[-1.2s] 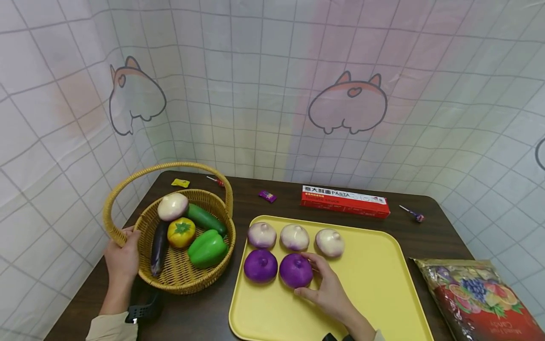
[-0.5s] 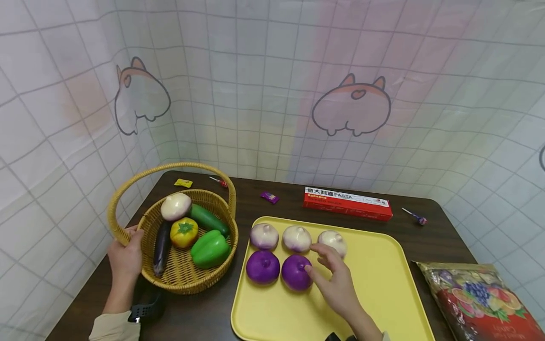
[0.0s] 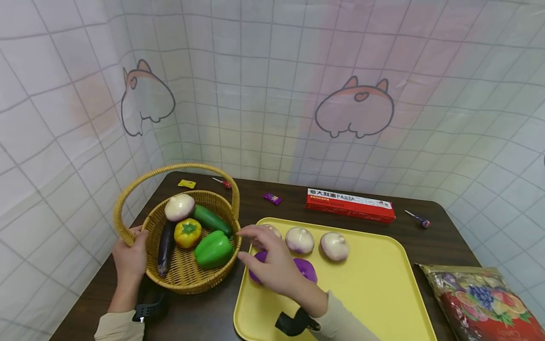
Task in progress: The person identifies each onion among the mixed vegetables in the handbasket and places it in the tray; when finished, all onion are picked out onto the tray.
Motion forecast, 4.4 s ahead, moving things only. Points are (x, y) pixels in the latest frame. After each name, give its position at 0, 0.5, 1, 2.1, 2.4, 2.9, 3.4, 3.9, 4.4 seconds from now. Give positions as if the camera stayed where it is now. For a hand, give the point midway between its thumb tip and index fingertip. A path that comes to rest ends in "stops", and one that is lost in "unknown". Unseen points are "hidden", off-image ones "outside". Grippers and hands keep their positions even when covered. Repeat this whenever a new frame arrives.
white onion: (180, 207) (180, 207) (180, 207) (163, 227) (162, 230) (175, 229) (210, 271) (287, 283) (340, 274)
right hand: (240, 241) (198, 214) (191, 201) (165, 220) (163, 223) (175, 224) (207, 265) (282, 277) (336, 267)

